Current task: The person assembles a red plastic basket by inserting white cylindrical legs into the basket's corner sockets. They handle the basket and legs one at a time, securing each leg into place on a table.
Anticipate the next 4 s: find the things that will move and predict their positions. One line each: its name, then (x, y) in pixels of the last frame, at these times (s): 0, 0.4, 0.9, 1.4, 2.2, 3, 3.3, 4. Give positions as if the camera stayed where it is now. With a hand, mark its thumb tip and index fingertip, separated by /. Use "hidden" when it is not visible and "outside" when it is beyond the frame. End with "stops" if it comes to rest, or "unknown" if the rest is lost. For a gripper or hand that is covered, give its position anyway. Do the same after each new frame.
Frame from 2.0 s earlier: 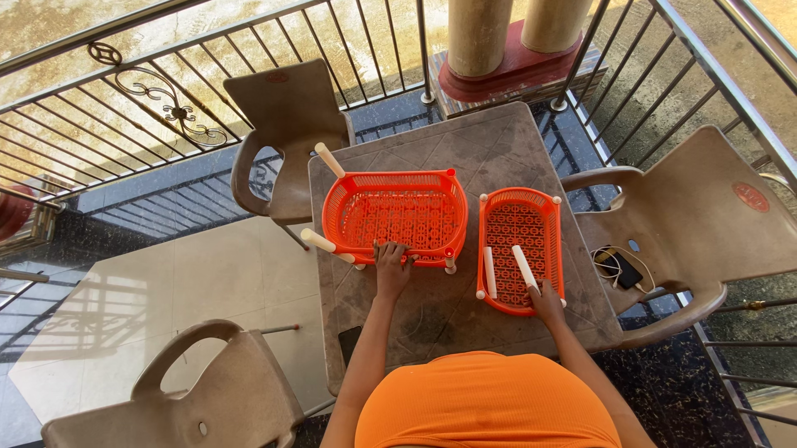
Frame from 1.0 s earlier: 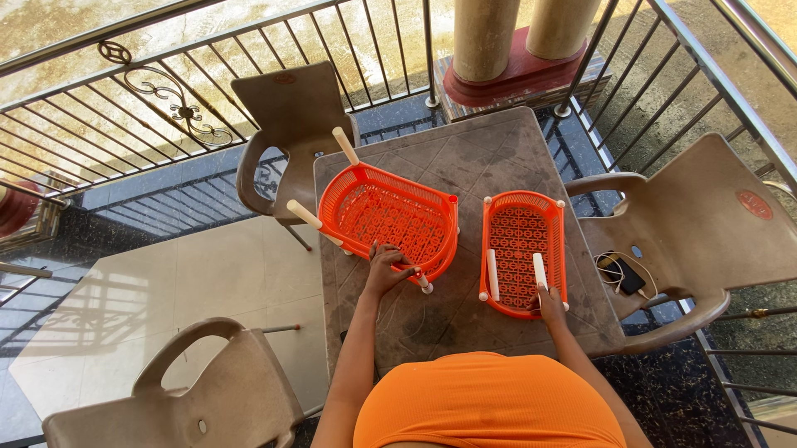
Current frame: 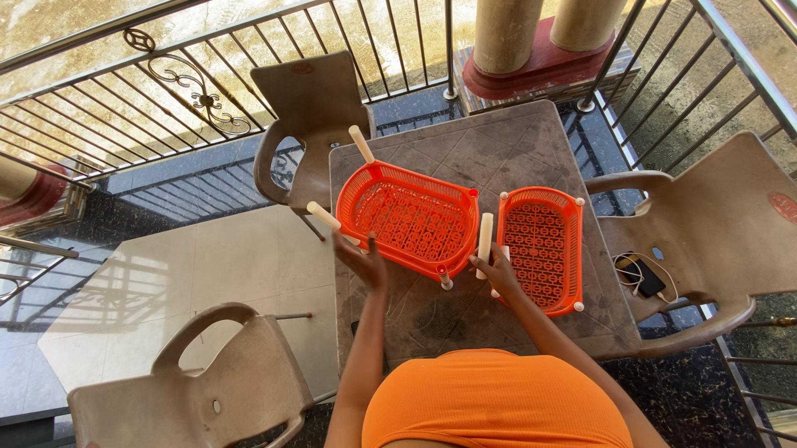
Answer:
white cylindrical leg: (484, 243) (459, 231) (459, 229) (467, 227) (488, 226) (472, 225) (462, 232) (445, 255)
white cylindrical leg: (324, 217) (322, 216) (321, 220) (348, 222) (437, 241) (456, 253) (456, 253) (454, 266)
left hand: (374, 231)/(334, 229) (324, 216)/(314, 214) (326, 217)/(321, 210) (338, 211)/(335, 205) (437, 244)/(433, 233) (447, 262)/(455, 241) (448, 262)/(453, 239) (442, 274)/(439, 245)
right hand: (472, 256)/(476, 252) (454, 244)/(469, 239) (457, 242)/(467, 235) (458, 241)/(466, 236) (476, 242)/(478, 241) (461, 243)/(463, 239) (451, 249)/(454, 235) (456, 264)/(449, 249)

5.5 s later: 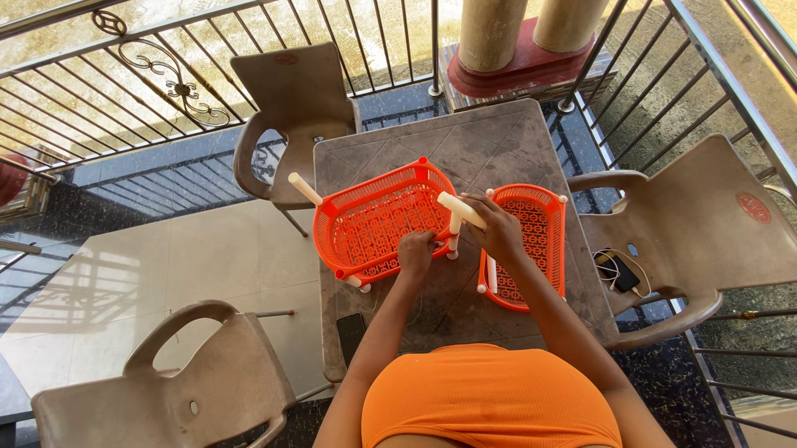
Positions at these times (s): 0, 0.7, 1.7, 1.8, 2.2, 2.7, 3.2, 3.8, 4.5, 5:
white cylindrical leg: (462, 210) (454, 173) (460, 153) (458, 149) (451, 146) (447, 146) (447, 144) (452, 154) (446, 156) (453, 158)
white cylindrical leg: (456, 221) (461, 194) (468, 177) (467, 176) (462, 171) stops
left hand: (438, 242)/(434, 235) (415, 251)/(405, 251) (384, 287)/(382, 275) (384, 285)/(383, 274) (387, 283)/(384, 275) (390, 284)/(386, 276) stops
right hand: (462, 223)/(461, 199) (457, 184)/(459, 168) (468, 163)/(473, 151) (465, 161)/(473, 150) (454, 162)/(470, 146) (459, 158)/(460, 141) (457, 157)/(466, 141) (461, 163)/(461, 143) (456, 161)/(471, 150) (462, 165)/(461, 147)

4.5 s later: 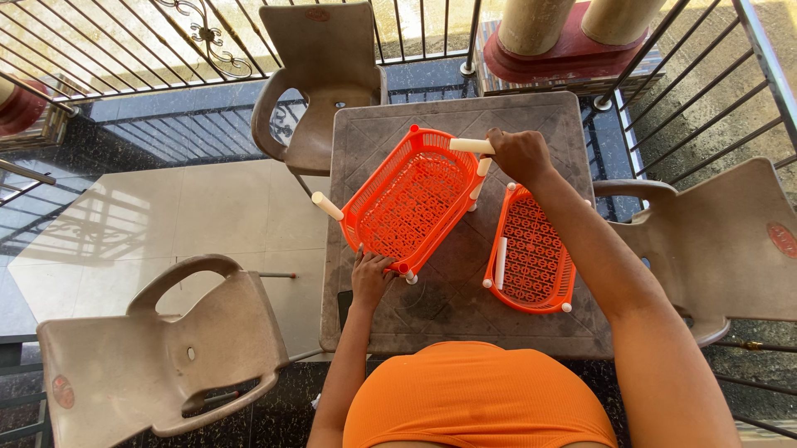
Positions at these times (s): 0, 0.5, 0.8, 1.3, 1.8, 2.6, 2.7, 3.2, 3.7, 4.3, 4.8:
white cylindrical leg: (472, 146) (479, 148) (476, 146) (473, 140) (490, 136) (504, 130) (502, 130) (512, 129) (508, 136) (518, 225) (466, 249)
white cylindrical leg: (483, 165) (485, 165) (486, 165) (482, 167) (486, 163) (489, 161) (489, 158) (491, 155) (490, 162) (488, 141) (488, 141)
left hand: (395, 273)/(393, 261) (396, 272)/(393, 262) (395, 272)/(393, 262) (396, 272)/(393, 262) (395, 273)/(392, 261) (397, 275)/(393, 264) (397, 274)/(394, 262) (398, 277)/(397, 265) (401, 277)/(398, 266) (424, 275)/(419, 265) (428, 276)/(419, 267)
right hand: (481, 152)/(499, 142) (488, 157)/(490, 138) (484, 156)/(497, 142) (475, 155)/(491, 141) (485, 154)/(488, 139) (482, 150)/(487, 137) (482, 148)/(489, 137) (490, 147)/(490, 136) (487, 147)/(498, 139) (525, 218)/(515, 214) (471, 251)/(484, 226)

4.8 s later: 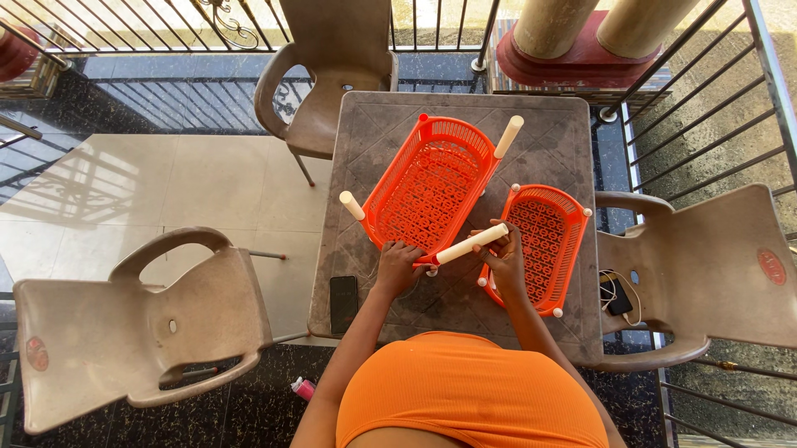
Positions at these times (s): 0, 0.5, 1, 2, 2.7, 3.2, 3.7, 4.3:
white cylindrical leg: (472, 244) (464, 262) (439, 258) (453, 257) (443, 257) stops
left hand: (428, 267)/(420, 257) (468, 287)/(456, 237) (438, 247)/(439, 235) (426, 263)/(436, 250) (438, 269)/(429, 257) (438, 269)/(429, 257) (434, 268)/(429, 256) (431, 266)/(427, 255)
right hand: (477, 246)/(492, 223) (470, 247)/(472, 230) (452, 270)/(438, 245) (459, 266)/(458, 243) (449, 266)/(437, 239) (446, 262)/(444, 242) (441, 271)/(440, 239) (433, 269)/(449, 247)

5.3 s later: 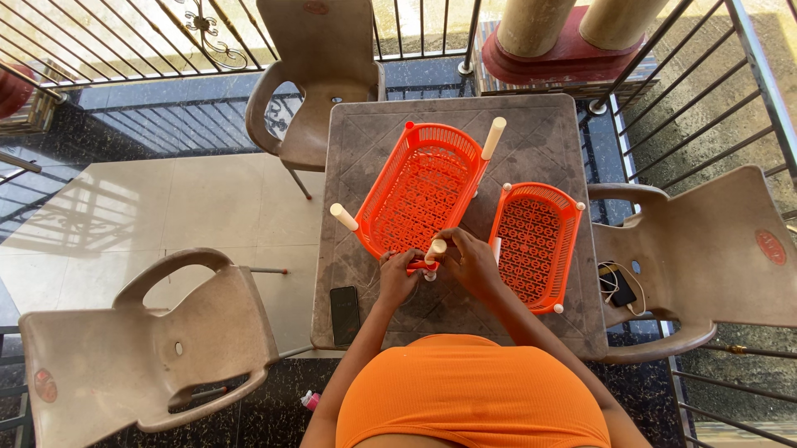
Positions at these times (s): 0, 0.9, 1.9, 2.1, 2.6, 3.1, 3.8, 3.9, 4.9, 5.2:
large red plastic basket: (421, 194) (420, 194) (415, 198) (411, 199) (405, 198) (405, 191) (399, 200) (399, 195) (413, 203) (414, 200)
white cylindrical leg: (436, 251) (442, 242) (459, 244) (490, 235) (521, 225) (514, 233) (515, 233) (511, 235) (477, 272) (468, 282)
white cylindrical leg: (493, 138) (493, 138) (493, 138) (493, 138) (493, 138) (478, 211) (427, 255) (412, 249) (363, 252) (355, 242)
left hand: (424, 269)/(420, 256) (424, 270)/(421, 259) (432, 274)/(424, 258) (421, 272)/(414, 259) (357, 245)/(366, 235) (490, 237)/(477, 193) (447, 252)/(431, 261) (433, 244)/(419, 257) (377, 240)/(373, 257) (362, 228)/(342, 222)
right hand: (437, 256)/(443, 236) (446, 249)/(449, 230) (464, 252)/(465, 232) (497, 238)/(502, 222) (533, 224)/(541, 211) (523, 235)/(529, 222) (526, 234)/(532, 222) (522, 234)/(528, 222) (414, 289)/(415, 269) (446, 261)/(440, 249)

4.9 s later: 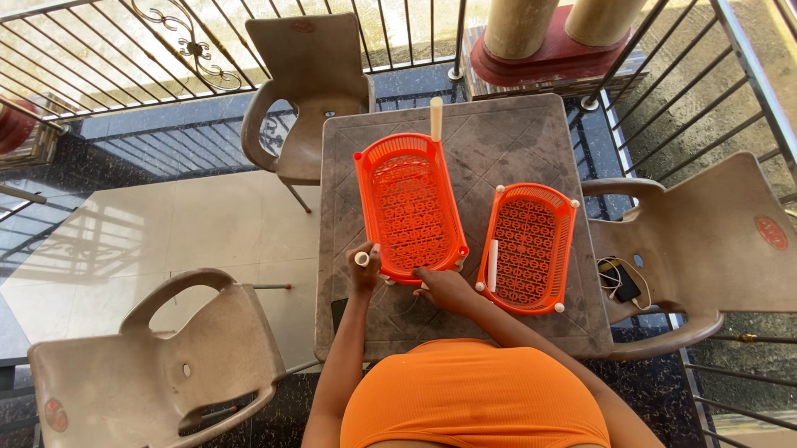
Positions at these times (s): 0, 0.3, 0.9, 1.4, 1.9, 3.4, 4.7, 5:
white cylindrical leg: (477, 273) (468, 284) (459, 250) (456, 254) (457, 254) (454, 251) stops
left hand: (376, 246)/(373, 264) (360, 235)/(340, 231) (434, 273)/(435, 261) (451, 270)/(444, 254) (450, 267)/(447, 255) (457, 269)/(447, 256) (450, 265)/(446, 250) (448, 264)/(445, 250)
right hand: (416, 293)/(416, 273) (445, 264)/(439, 252) (453, 243)/(450, 240) (444, 250)/(439, 243) (461, 255)/(452, 241) (456, 252)/(457, 239) (458, 261)/(444, 238) (455, 258)/(441, 237)

